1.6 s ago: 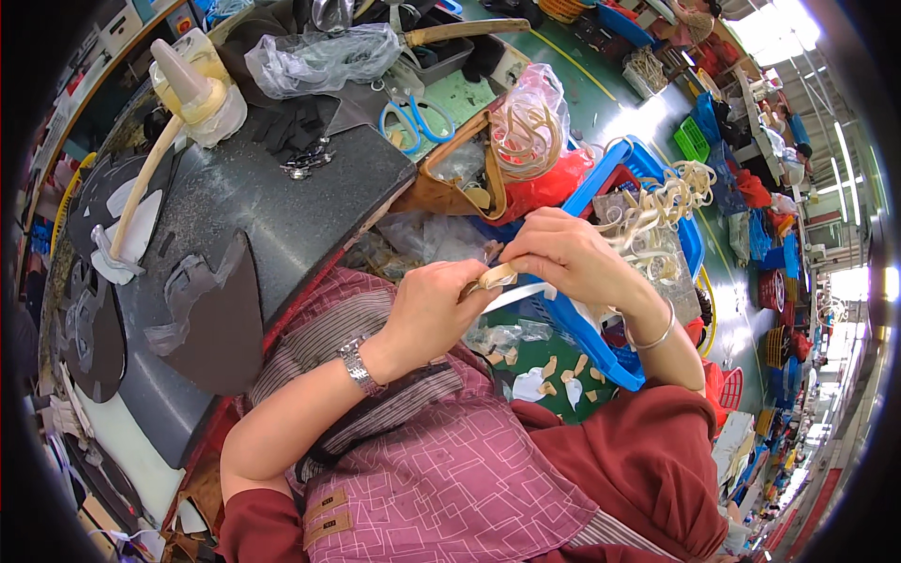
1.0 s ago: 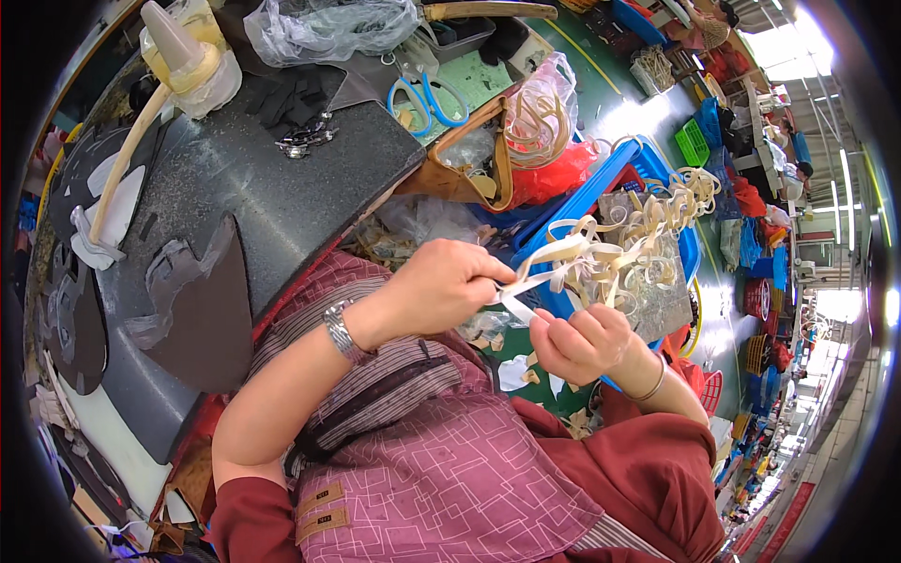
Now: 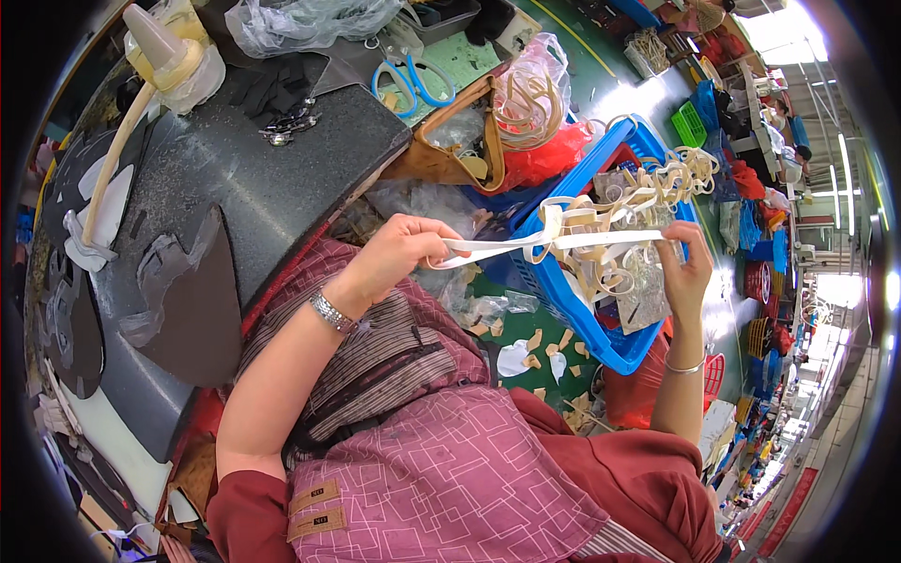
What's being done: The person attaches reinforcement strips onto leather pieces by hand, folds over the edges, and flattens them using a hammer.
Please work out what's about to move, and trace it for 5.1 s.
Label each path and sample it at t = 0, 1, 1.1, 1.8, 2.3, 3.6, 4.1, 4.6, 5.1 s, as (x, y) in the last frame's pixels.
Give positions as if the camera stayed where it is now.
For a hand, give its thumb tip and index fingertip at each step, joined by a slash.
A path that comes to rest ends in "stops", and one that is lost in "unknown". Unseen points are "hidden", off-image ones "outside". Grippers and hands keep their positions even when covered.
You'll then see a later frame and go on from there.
white reinforcement strip with tan backing: (549, 242) (555, 272) (552, 273) (520, 302) (520, 305) (545, 248) (561, 276) (547, 273) (503, 293)
left hand: (445, 252)/(462, 254) (543, 277)/(541, 280) (542, 272)/(543, 277) (521, 288)/(521, 296) (518, 292)/(518, 303) (536, 245)/(543, 268) (550, 276)/(554, 270) (546, 303)/(541, 314) (488, 220)/(511, 260)
right hand: (658, 241)/(667, 237) (566, 275)/(557, 282) (561, 278)/(554, 284) (526, 299)/(524, 302) (528, 305)/(528, 309) (561, 238)/(550, 233) (625, 215)/(611, 212) (588, 230)/(572, 220) (572, 270)/(560, 246)

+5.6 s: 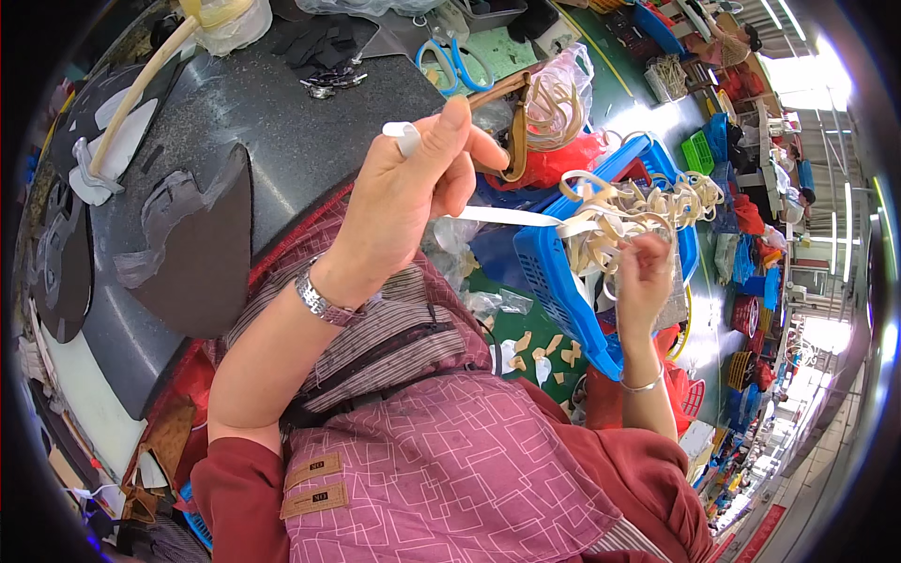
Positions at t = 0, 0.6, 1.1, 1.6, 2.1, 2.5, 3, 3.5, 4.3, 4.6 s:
white reinforcement strip with tan backing: (493, 215) (501, 226) (452, 147) (338, 225) (241, 365) (227, 295) (238, 295) (218, 293) (233, 156) (195, 238)
dark brown leather shoe upper piece: (194, 253) (194, 253) (194, 253) (194, 253) (194, 253) (194, 253) (194, 253) (194, 253) (208, 257) (232, 293)
left hand: (459, 108)/(494, 163) (471, 241)/(460, 237) (327, 114)/(335, 92) (234, 261)/(209, 218) (228, 344)/(253, 264) (203, 327)/(228, 309) (240, 318)/(234, 305) (192, 312)/(208, 301) (150, 218)/(137, 196) (190, 278)/(182, 246)
right hand: (632, 251)/(635, 241) (566, 260)/(578, 248) (594, 281)/(595, 276) (699, 263)/(693, 259) (257, 356)/(229, 299) (260, 269)/(213, 264) (247, 301)/(250, 296) (249, 296)/(236, 271) (236, 165)/(245, 169) (205, 235)/(211, 228)

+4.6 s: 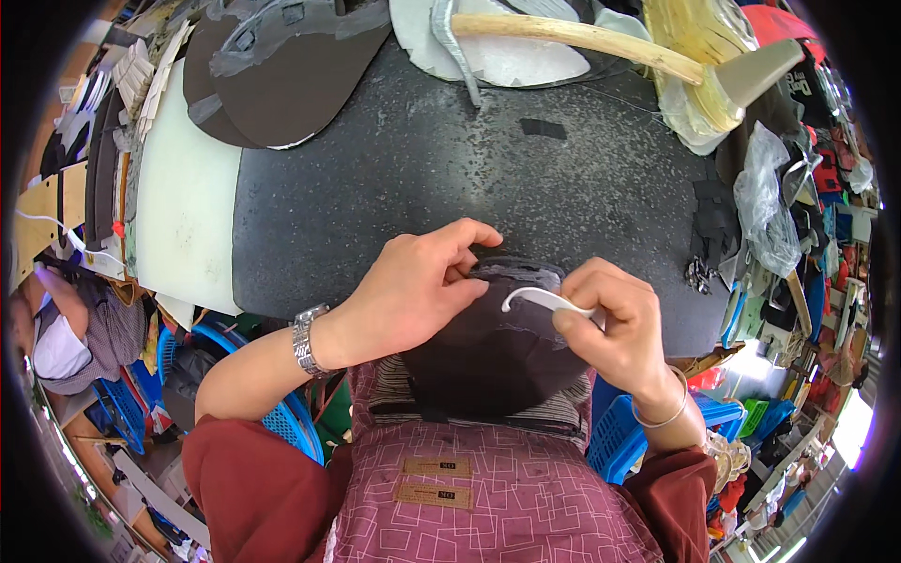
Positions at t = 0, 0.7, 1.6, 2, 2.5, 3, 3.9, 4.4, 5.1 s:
white reinforcement strip with tan backing: (542, 297) (531, 287) (537, 285) (539, 284) (487, 259) (483, 254) hidden hidden hidden
dark brown leather shoe upper piece: (496, 338) (493, 334) (500, 336) (492, 341) (484, 318) (485, 327) (502, 326) (502, 323) (515, 330)
left hand: (479, 294)/(492, 249) (486, 281)/(490, 269) (527, 281)/(527, 267) (526, 279)/(523, 265) (498, 372)/(530, 329) (473, 397)/(475, 373) (500, 294)/(493, 267) (467, 304)/(485, 285) (469, 329)/(497, 307)
right hand: (561, 319)/(572, 320) (550, 317)/(556, 312) (567, 305)/(564, 301) (565, 324)/(567, 323) (636, 249)/(640, 223) (556, 361)/(532, 354) (546, 306)/(557, 267) (533, 324)/(522, 298) (549, 337)/(540, 316)

